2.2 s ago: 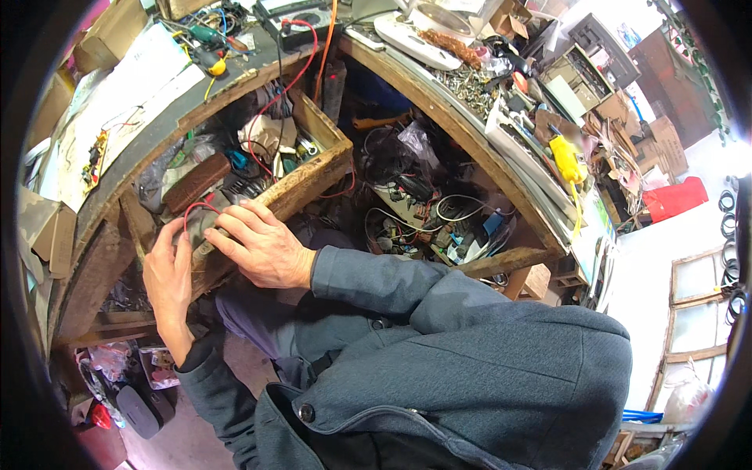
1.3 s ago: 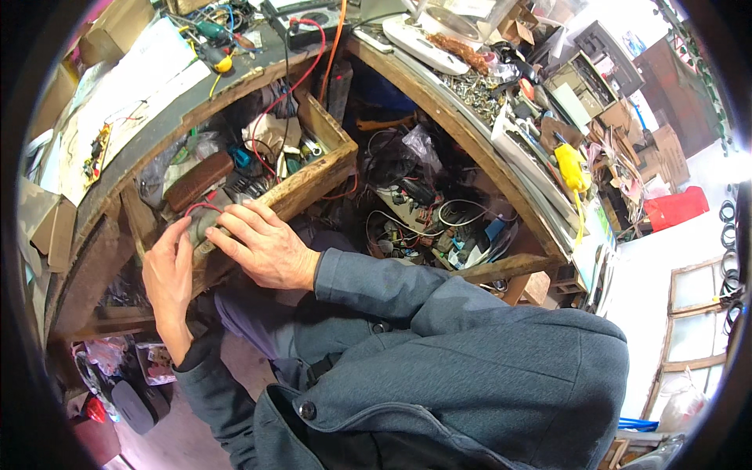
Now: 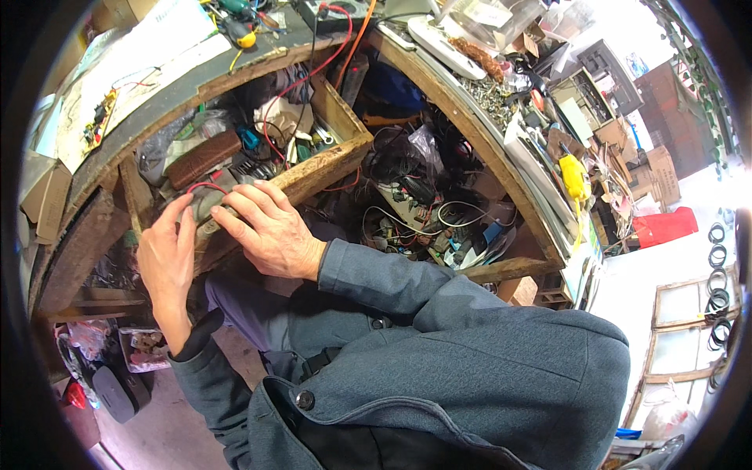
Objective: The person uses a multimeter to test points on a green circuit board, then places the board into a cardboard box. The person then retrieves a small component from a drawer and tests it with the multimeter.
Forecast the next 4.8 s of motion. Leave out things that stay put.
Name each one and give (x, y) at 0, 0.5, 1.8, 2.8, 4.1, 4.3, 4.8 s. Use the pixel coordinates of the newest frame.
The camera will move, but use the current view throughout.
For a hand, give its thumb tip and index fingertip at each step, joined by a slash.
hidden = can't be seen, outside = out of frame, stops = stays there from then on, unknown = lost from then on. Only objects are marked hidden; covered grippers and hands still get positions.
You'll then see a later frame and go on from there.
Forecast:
left hand: (187, 210)/(184, 198) (187, 209)/(185, 199) (188, 209)/(186, 197) (193, 210)/(188, 200) (192, 217)/(185, 214) (193, 219)/(185, 224) (197, 219)/(187, 225)

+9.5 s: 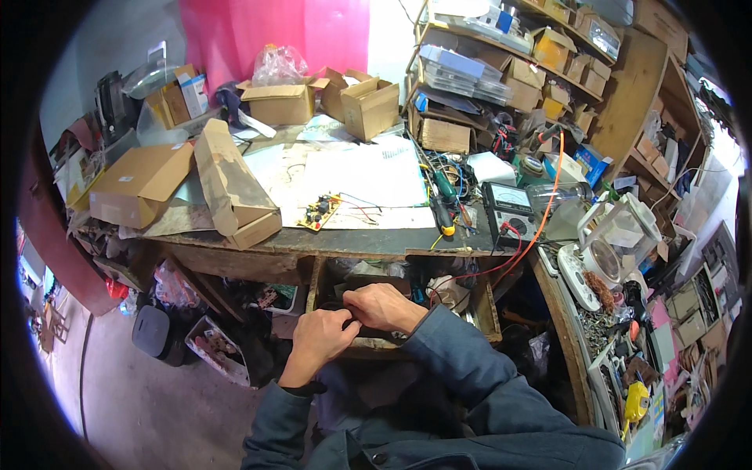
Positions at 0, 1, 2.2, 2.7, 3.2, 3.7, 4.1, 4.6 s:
left hand: (358, 324)/(349, 320) (352, 321)/(345, 323) (359, 318)/(350, 319) (359, 318)/(354, 316) (358, 317)/(350, 318) (358, 316)/(348, 320) (357, 316)/(347, 320) (368, 336)/(354, 338)
right hand: (352, 311)/(357, 304) (355, 310)/(356, 304) (361, 308)/(360, 303) (361, 306)/(360, 304) (362, 308)/(361, 305) (366, 312)/(363, 304) (387, 305)/(383, 294) (401, 337)/(419, 338)

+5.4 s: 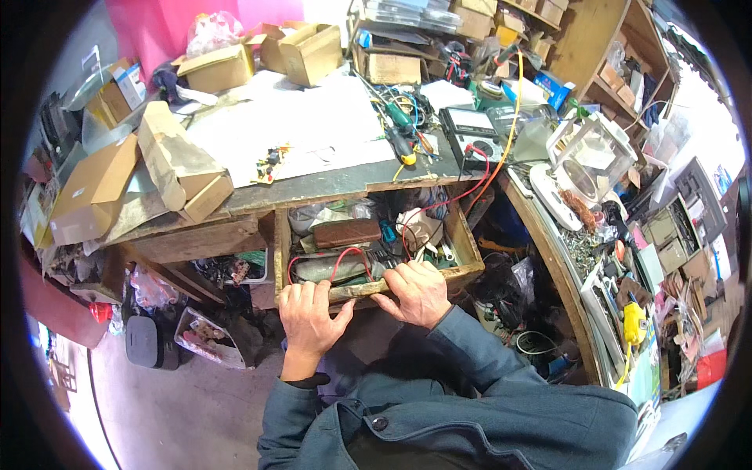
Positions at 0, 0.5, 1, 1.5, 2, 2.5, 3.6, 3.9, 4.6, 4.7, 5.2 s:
left hand: (349, 303)/(328, 285) (349, 303)/(326, 284) (350, 302)/(328, 284) (351, 302)/(328, 284) (351, 302)/(328, 284) (349, 303)/(328, 284) (350, 303)/(328, 283) (349, 303)/(328, 283) (350, 303)/(328, 285) (353, 302)/(329, 288) (351, 268)/(333, 281)

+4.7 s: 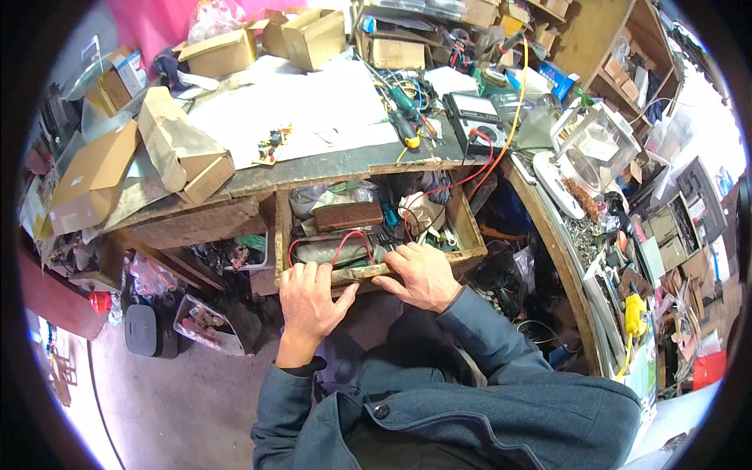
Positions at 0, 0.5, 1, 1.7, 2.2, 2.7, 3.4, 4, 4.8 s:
small brown circuit board with white cable: hidden hidden (411, 85) (433, 43) (451, 21) outside (341, 75) (296, 231) (304, 219)
left hand: (354, 286)/(330, 271) (352, 251)/(333, 265) (345, 254)/(328, 269) (348, 251)/(331, 265) (347, 250)/(330, 263) (345, 252)/(329, 265) (308, 231)/(317, 245) (272, 241)/(279, 233) (284, 238)/(285, 227)
right hand: (378, 281)/(392, 264) (429, 94)/(426, 88) (403, 77)/(401, 79) (421, 53)/(429, 59) (434, 22)/(433, 27) outside (368, 86)/(344, 103) (304, 220)/(292, 217) (316, 204)/(312, 210)

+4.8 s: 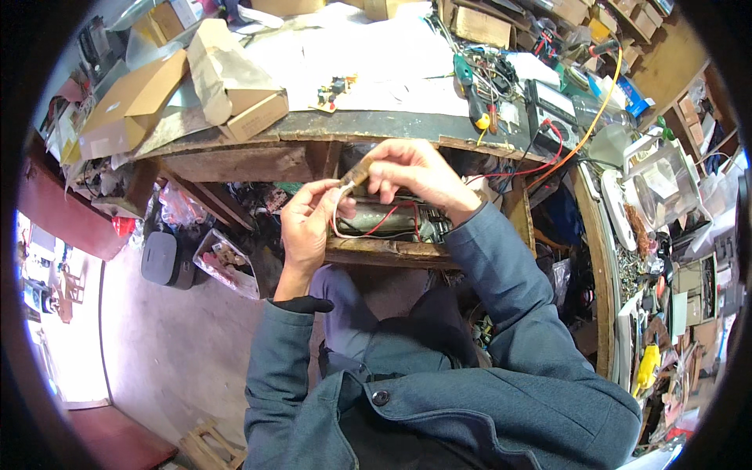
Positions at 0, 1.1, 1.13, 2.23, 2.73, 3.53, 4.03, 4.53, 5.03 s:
small brown circuit board with white cable: (357, 176) (256, 162) (223, 153) (281, 170) (300, 175) (392, 193) (352, 162) (370, 177) (370, 182)
red multimeter probe with lead: (384, 220) (471, 133) (478, 130) (352, 197) (413, 177) (445, 171) (422, 158) stops
black multimeter probe with lead: hidden hidden hidden hidden (407, 160) (429, 159) (431, 138) (426, 142) (429, 145)
left hand: (331, 192)/(334, 181) (250, 175)/(261, 155) (227, 173)/(239, 149) (300, 180)/(299, 175) (319, 179)/(313, 174) (400, 208)/(405, 206) (368, 175)/(360, 151) (374, 183)/(383, 168) (374, 186)/(381, 167)
right hand: (374, 163)/(368, 168) (465, 138)/(457, 129) (475, 132)/(470, 124) (361, 197)/(362, 193) (401, 177)/(400, 165) (413, 152)/(405, 164) (419, 144)/(412, 127) (427, 136)/(418, 140) (417, 146)/(406, 134)

